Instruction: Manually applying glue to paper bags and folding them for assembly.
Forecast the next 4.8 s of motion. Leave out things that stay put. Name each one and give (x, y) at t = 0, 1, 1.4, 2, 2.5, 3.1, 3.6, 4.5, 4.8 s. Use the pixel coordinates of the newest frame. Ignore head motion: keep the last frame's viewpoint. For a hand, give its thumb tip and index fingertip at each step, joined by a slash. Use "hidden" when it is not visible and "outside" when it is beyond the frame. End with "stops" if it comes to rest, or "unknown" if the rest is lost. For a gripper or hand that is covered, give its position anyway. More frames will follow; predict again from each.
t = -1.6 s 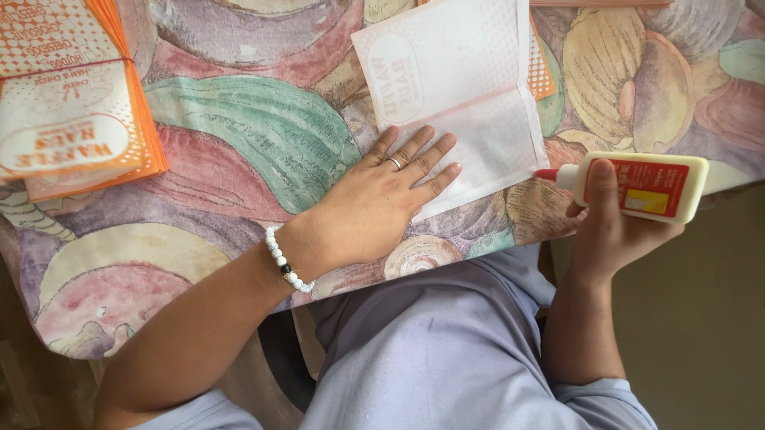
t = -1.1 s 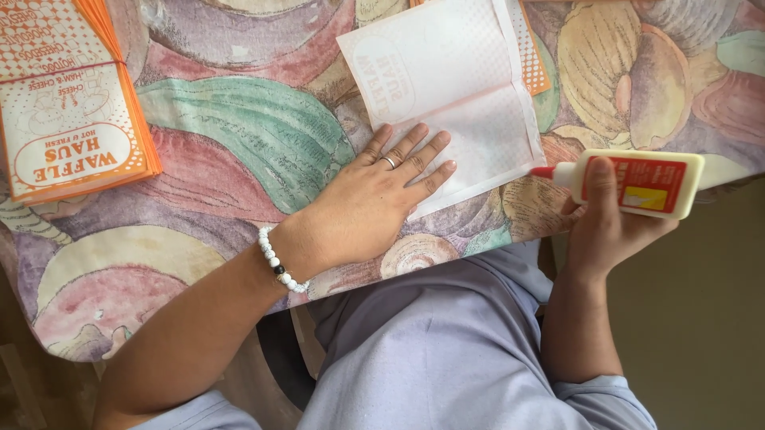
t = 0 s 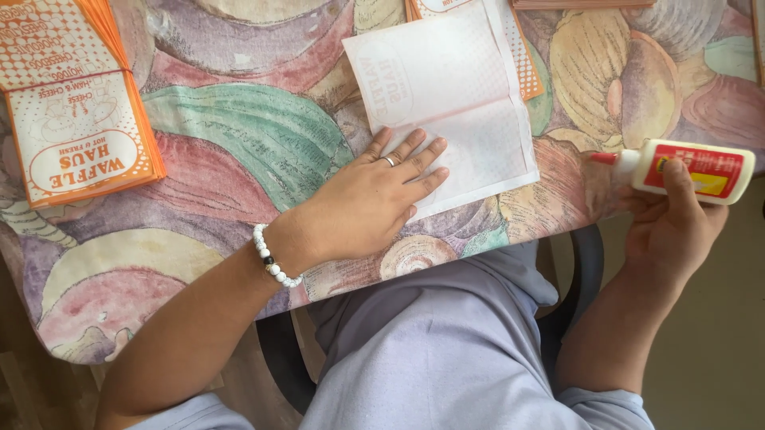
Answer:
white glue bottle with red tip: (684, 171) (725, 170) stops
orange and white Waffle Haus paper bag: (442, 110) (478, 160) (479, 205) (564, 189) (569, 152) (565, 166) (593, 116) (584, 135) (577, 134)
left hand: (408, 205)/(445, 173) (431, 300)/(460, 261) (471, 102)/(481, 104) (521, 156)/(525, 143) (550, 165)/(531, 77) (536, 140)/(546, 121) (590, 121)/(595, 100) (535, 85)/(513, 91) (528, 69)/(522, 54)
right hand: (675, 160)/(678, 161) (496, 161)/(523, 154) (537, 174)/(515, 211) (748, 202)/(695, 56) (585, 134)/(712, 56) (597, 152)/(729, 65) (583, 108)/(605, 116) (652, 153)/(761, 71) (643, 138)/(759, 71)

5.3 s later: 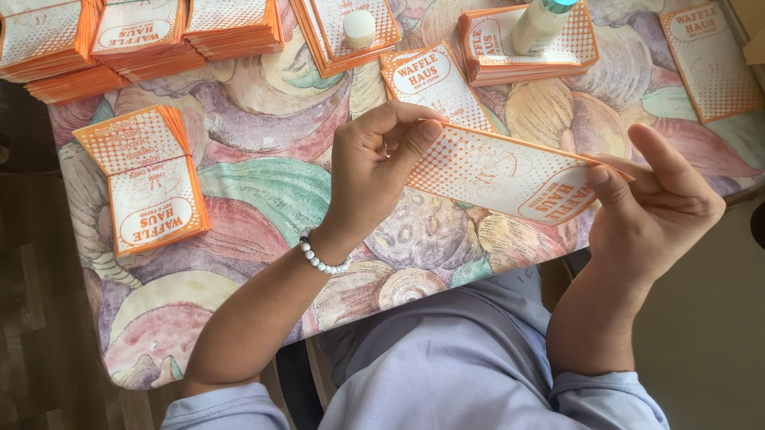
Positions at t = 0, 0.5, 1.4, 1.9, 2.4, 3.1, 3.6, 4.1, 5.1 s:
orange and white Waffle Haus paper bag: (502, 173) (499, 174) (473, 169) (487, 167) (478, 168) (526, 106) (668, 77) (695, 46) (709, 61)
orange and white Waffle Haus paper bag: (436, 87) (436, 87) (436, 87) (436, 87) (436, 87) (436, 87) (436, 87) (436, 87) (438, 113)
left hand: (438, 125)/(441, 124) (437, 127)/(438, 124) (434, 126)/(438, 127) (427, 117)/(432, 122) (473, 175)/(476, 164) (427, 138)/(438, 127) (446, 157)/(447, 147) (437, 196)/(444, 160) (445, 206)/(446, 174)
right hand: (589, 169)/(644, 128) (586, 165)/(625, 131) (546, 156)/(550, 166) (577, 161)/(615, 133) (468, 187)/(475, 168) (506, 177)/(536, 133) (725, 92)/(707, 58) (662, 74)/(686, 73) (464, 155)/(475, 129)

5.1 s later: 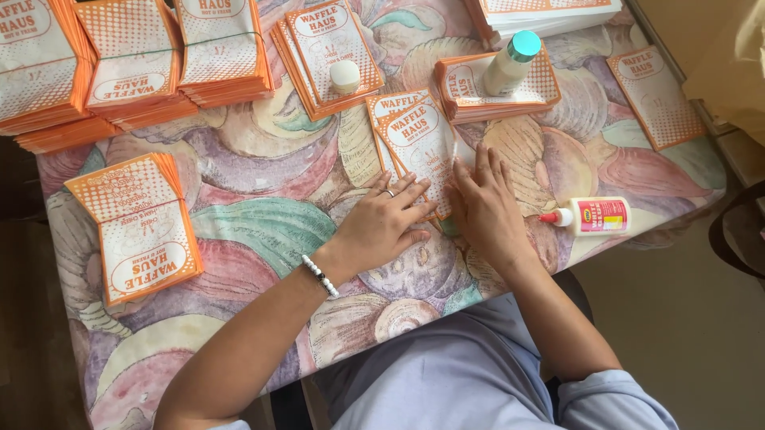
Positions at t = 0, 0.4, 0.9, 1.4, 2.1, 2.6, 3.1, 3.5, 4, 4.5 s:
white glue bottle with red tip: (594, 215) (594, 215) (594, 215) (594, 215) (644, 196) (747, 198) (722, 185) (512, 241) (488, 259) (484, 265)
orange and white Waffle Haus paper bag: (424, 153) (439, 152) (424, 196) (439, 202) (454, 198) (455, 199) (452, 204) (439, 198) stops
left hand: (434, 236)/(433, 206) (412, 188)/(399, 157) (382, 193)/(374, 130) (424, 235)/(434, 206) (434, 232)/(451, 206) (427, 241)/(447, 215) (422, 245)/(451, 222) (422, 250)/(450, 223) (425, 258)/(450, 222) unknown
right hand: (449, 188)/(457, 163) (456, 205)/(442, 174) (437, 255)/(436, 199) (495, 247)/(487, 202) (631, 212)/(652, 187) outside/(755, 179) (750, 186)/(723, 167) (476, 252)/(498, 230) (466, 263)/(475, 247) (457, 263)/(467, 251)

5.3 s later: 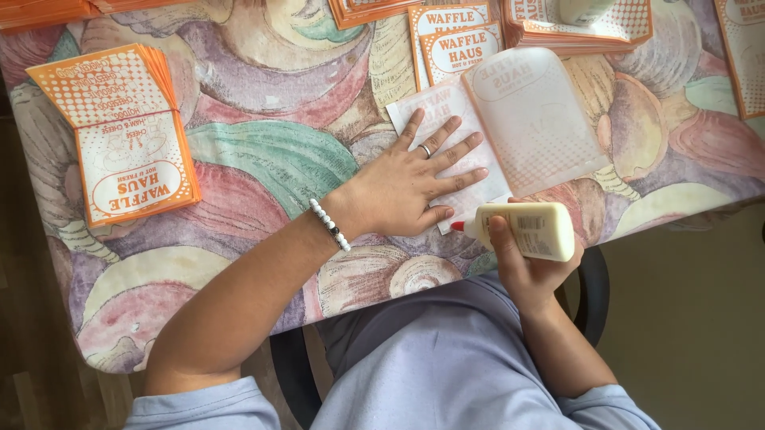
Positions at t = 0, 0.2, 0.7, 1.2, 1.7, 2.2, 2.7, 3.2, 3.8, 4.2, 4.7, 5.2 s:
white glue bottle with red tip: (524, 229) (574, 213) (593, 209) (584, 212) (650, 201) (670, 220) (535, 260) (534, 258) (582, 242) (576, 243) (609, 231) (645, 221)
orange and white Waffle Haus paper bag: (490, 137) (492, 139) (490, 136) (491, 135) (474, 138) (481, 153) stops
left hand: (457, 213)/(488, 172) (456, 211)/(491, 171) (454, 213)/(490, 171) (454, 213)/(490, 172) (458, 210)/(484, 173) (490, 187)/(518, 175) (463, 244)/(492, 204) stops
right hand: (495, 217)/(509, 212) (556, 193)/(573, 201) (574, 186)/(587, 191) (564, 193)/(573, 193) (635, 183)/(636, 187) (650, 211)/(675, 199) (499, 253)/(513, 243) (504, 248)/(517, 241) (559, 227)/(579, 229) (554, 229)/(573, 234) (590, 212)/(622, 210) (630, 203)/(645, 207)

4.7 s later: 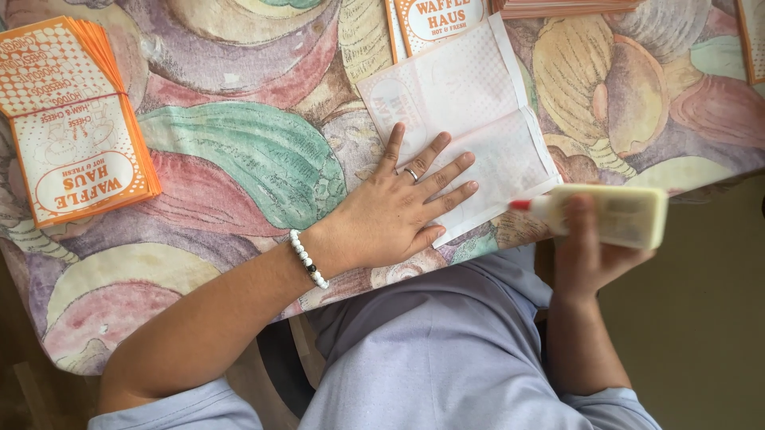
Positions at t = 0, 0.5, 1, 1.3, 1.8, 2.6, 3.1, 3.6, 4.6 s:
white glue bottle with red tip: (600, 215) (638, 204) (654, 199) (662, 192) (679, 141) (697, 147) stops
orange and white Waffle Haus paper bag: (461, 127) (462, 125) (461, 123) (462, 124) (466, 145) (485, 169) (478, 233) (520, 165) (522, 178)
left hand: (444, 232)/(480, 185) (445, 233)/(480, 184) (445, 231)/(480, 184) (445, 231)/(479, 185) (438, 223)/(467, 215) (458, 236)/(459, 236) (474, 128)/(457, 130) (473, 162)/(470, 144) (498, 165)/(508, 149)
right hand: (581, 191)/(616, 189) (624, 181)/(641, 185) (644, 177)/(670, 187) (655, 169)/(663, 175) (664, 144)/(709, 134) (504, 169)/(529, 95) (510, 197)/(496, 205) (732, 171)/(665, 28) (543, 160)/(601, 95)

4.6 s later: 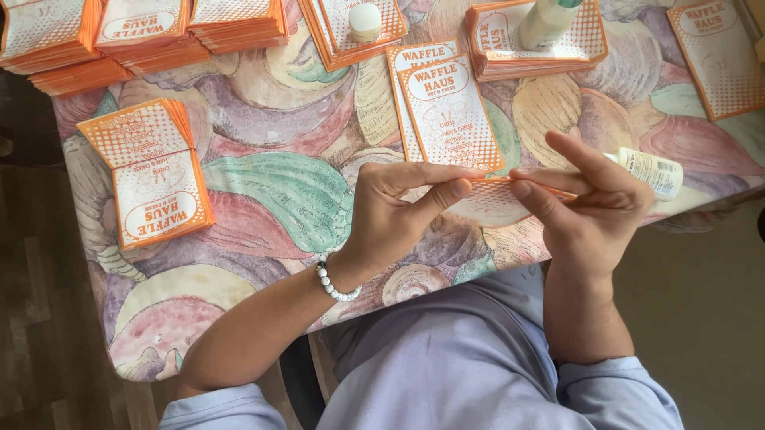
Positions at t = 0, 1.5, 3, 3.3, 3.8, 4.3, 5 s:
orange and white Waffle Haus paper bag: (496, 197) (510, 169) (496, 171) (455, 156) (519, 82) (644, 60) (707, 40)
orange and white Waffle Haus paper bag: (451, 116) (451, 116) (451, 116) (451, 116) (451, 116) (451, 116) (457, 130)
left hand: (470, 184)/(478, 173) (442, 151)/(442, 143) (439, 145)/(441, 137) (449, 159)/(451, 151) (426, 111)/(438, 103) (459, 167)/(459, 143) (454, 219)/(460, 179)
right hand: (516, 185)/(554, 133) (570, 163)/(651, 106) (677, 130)/(654, 123) (443, 168)/(465, 167) (538, 178)/(564, 131) (677, 57)/(702, 0) (676, 54)/(697, 33)

